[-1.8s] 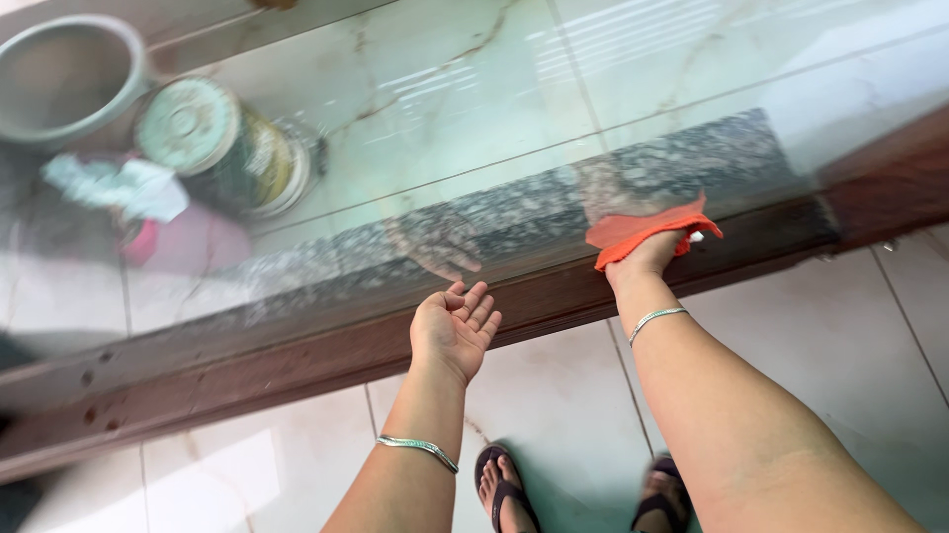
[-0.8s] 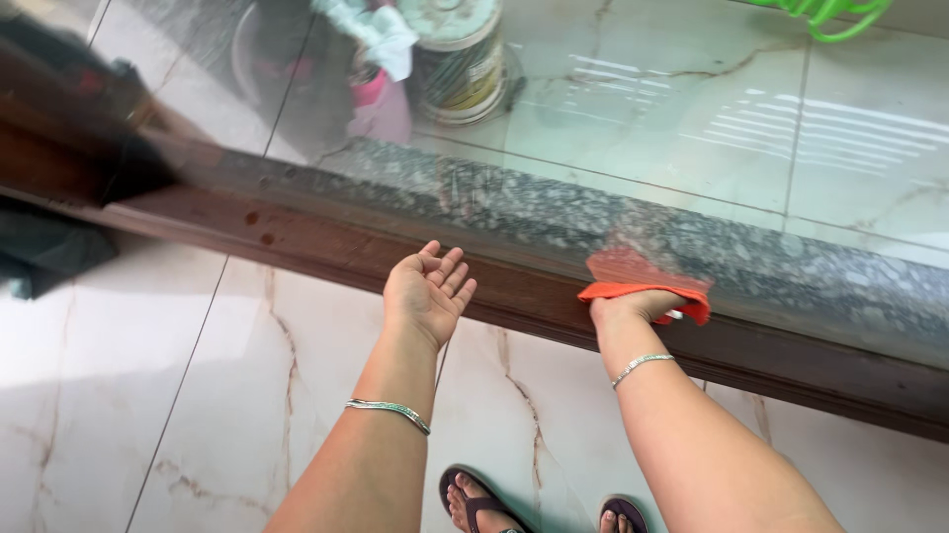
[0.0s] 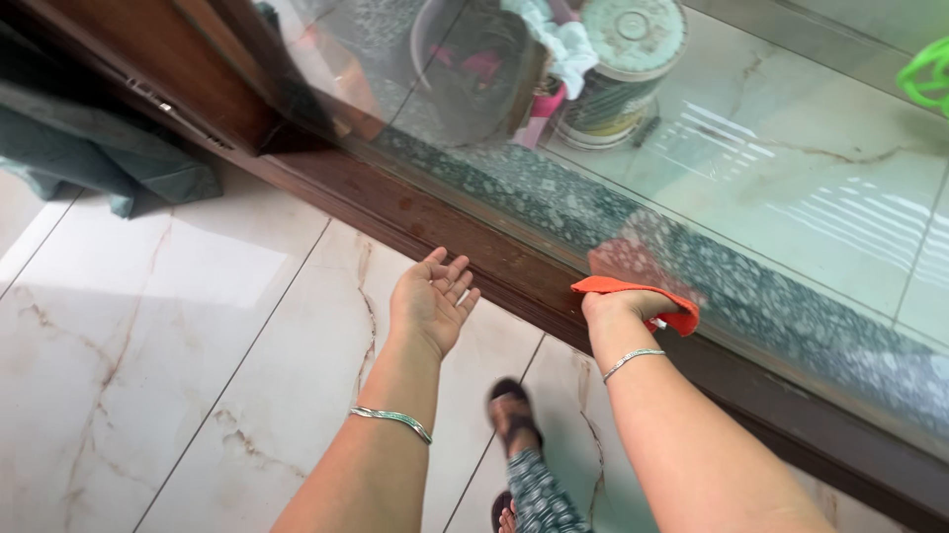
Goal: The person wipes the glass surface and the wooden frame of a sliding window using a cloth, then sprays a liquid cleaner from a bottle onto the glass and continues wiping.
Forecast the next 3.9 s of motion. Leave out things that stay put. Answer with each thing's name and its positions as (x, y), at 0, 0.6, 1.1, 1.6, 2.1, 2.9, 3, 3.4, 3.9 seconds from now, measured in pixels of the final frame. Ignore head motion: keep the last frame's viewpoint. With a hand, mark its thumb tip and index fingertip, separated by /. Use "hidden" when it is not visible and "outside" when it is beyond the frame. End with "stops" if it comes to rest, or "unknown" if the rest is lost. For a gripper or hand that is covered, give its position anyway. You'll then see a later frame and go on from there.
orange cloth: (641, 296) (545, 231) (496, 199) (413, 146) (365, 126) (298, 72) (282, 62) outside outside
left hand: (443, 271)/(442, 250) (379, 190)/(383, 180) (303, 156)/(314, 149) (233, 127)/(253, 124) (185, 120)/(200, 112) (152, 72)/(181, 68) (130, 58)/(162, 51) outside outside
right hand: (692, 288)/(666, 239) (525, 225)/(541, 209) (514, 180)/(493, 152) (437, 143)/(420, 119) (338, 77)/(315, 61) (301, 26)/(279, 15) (286, 10)/outside outside outside

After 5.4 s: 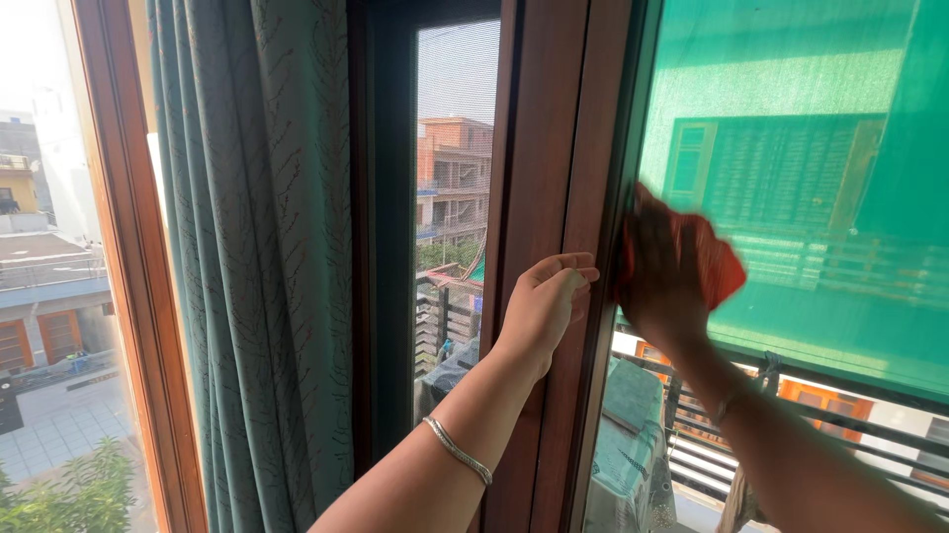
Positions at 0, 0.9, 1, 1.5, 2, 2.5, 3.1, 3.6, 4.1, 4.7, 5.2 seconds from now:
orange cloth: (679, 258) (783, 75) (790, 51) outside outside outside outside hidden hidden hidden hidden
left hand: (575, 276)/(590, 260) (772, 49)/(770, 27) (775, 46)/(774, 16) outside outside outside outside outside outside outside outside
right hand: (618, 276)/(630, 224) (719, 107)/(727, 53) (727, 85)/(732, 28) outside outside outside outside unknown

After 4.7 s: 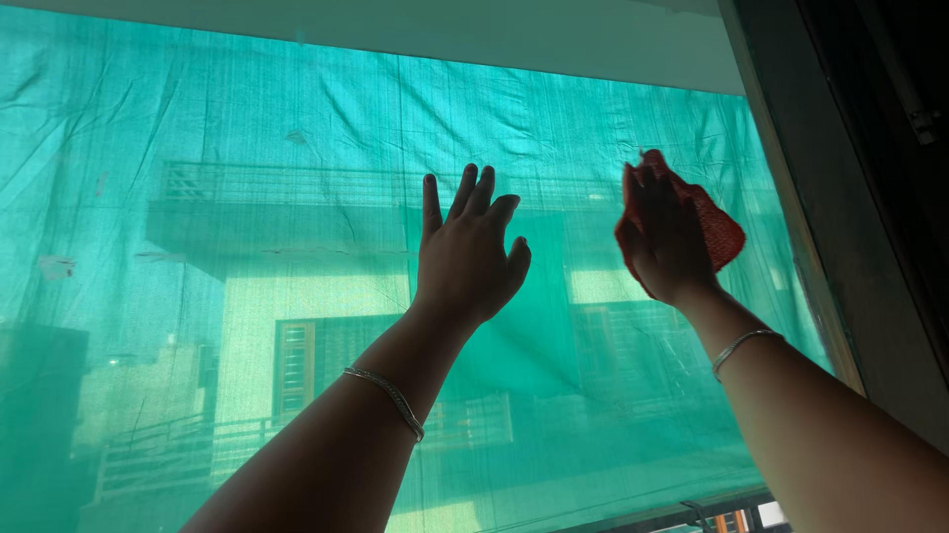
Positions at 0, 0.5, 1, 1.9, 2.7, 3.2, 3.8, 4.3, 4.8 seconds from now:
orange cloth: (676, 225) (718, 229) (740, 297) (780, 379) (692, 319) (515, 340) (386, 285) outside outside
left hand: (520, 239)/(511, 197) (519, 262)/(514, 219) (537, 299)/(537, 255) (510, 312)/(514, 263) (406, 326)/(403, 277) (342, 346)/(337, 298) (124, 431)/(124, 369) outside outside
right hand: (617, 219)/(627, 165) (663, 214)/(689, 167) (698, 293)/(720, 244) (735, 362)/(757, 322) (627, 333)/(643, 268) (459, 388)/(472, 309) (296, 325)/(349, 245) outside outside

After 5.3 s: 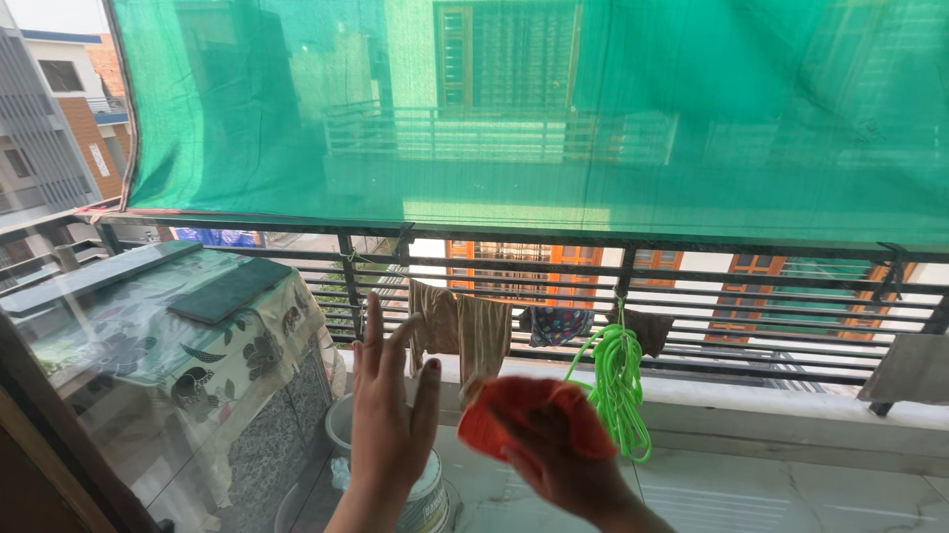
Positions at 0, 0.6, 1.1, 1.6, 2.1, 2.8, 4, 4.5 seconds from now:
orange cloth: (535, 419) (676, 270) (566, 272) (513, 259) (432, 258) (426, 308) (519, 351) (533, 328)
left hand: (433, 360)/(418, 314) (675, 327)/(644, 244) (591, 298)/(554, 262) (563, 285)/(529, 220) (467, 282)/(442, 224) (455, 331)/(440, 296) (546, 373)/(550, 332) (577, 373)/(573, 321)
right hand: (507, 445)/(493, 395) (670, 317)/(666, 254) (703, 342)/(717, 277) (605, 368)/(610, 303) (512, 291)/(517, 220) (482, 257)/(481, 203) (567, 273)/(568, 230) (567, 289)/(572, 243)

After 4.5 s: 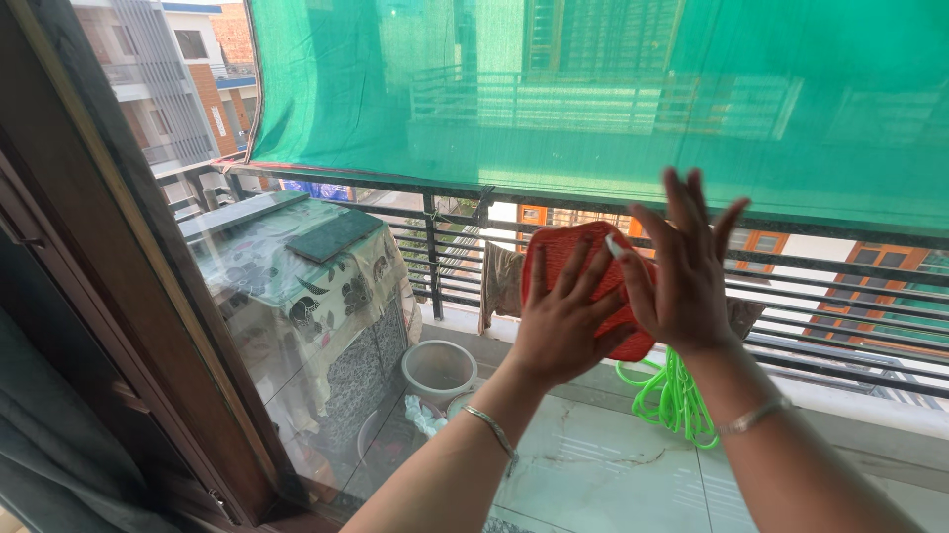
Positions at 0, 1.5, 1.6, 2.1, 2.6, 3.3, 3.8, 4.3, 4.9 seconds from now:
orange cloth: (590, 290) (761, 256) (717, 205) (770, 290) (876, 387) (829, 410) (916, 470) (747, 501) outside
left hand: (627, 334)/(628, 288) (640, 249)/(667, 241) (666, 243)/(693, 233) (697, 263)/(719, 254) (707, 294)/(729, 286) (716, 346)/(736, 343) (676, 370)/(695, 370) (651, 430)/(660, 414) outside
right hand: (625, 254)/(634, 213) (682, 273)/(735, 218) (671, 244)/(706, 184) (712, 294)/(755, 253) (831, 361)/(918, 354) (779, 392)/(863, 382) (895, 415)/outside (775, 496)/(759, 454) outside

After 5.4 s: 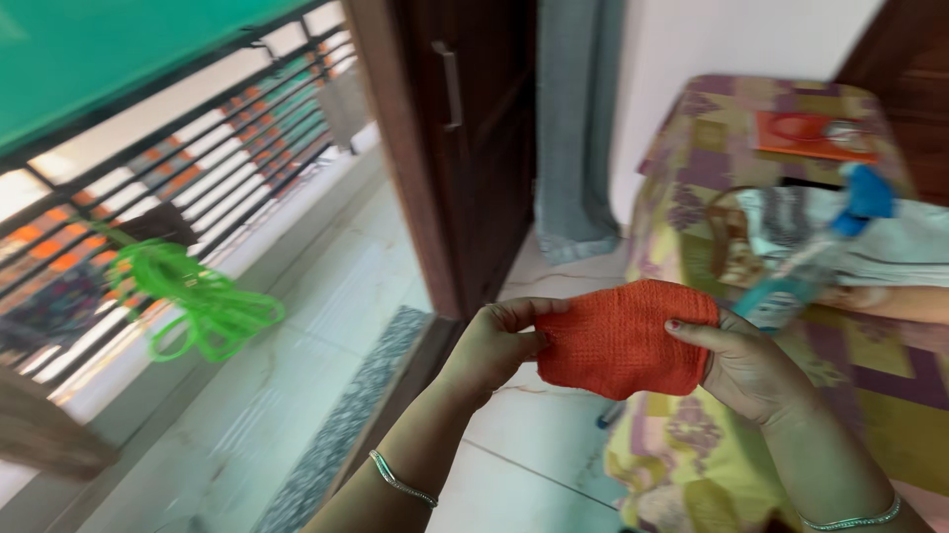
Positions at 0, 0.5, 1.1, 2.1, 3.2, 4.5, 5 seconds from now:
orange cloth: (627, 339) (855, 294) (774, 368) (831, 377) hidden hidden hidden
blue spray bottle of glass cleaner: (802, 266) (802, 266) (802, 266) (831, 275) (652, 346) (254, 194) (294, 162)
left hand: (543, 341)/(564, 307) (786, 282)/(814, 254) (734, 346)/(739, 335) (804, 301)/(781, 261) (700, 292)/(652, 207) (181, 104)/(132, 32) (246, 73)/(226, 23)
right hand: (679, 321)/(649, 299) (907, 314)/(884, 273) (835, 380)/(824, 363) (805, 311)/(813, 274) (608, 372)/(553, 288) (231, 138)/(210, 107) (273, 98)/(254, 82)

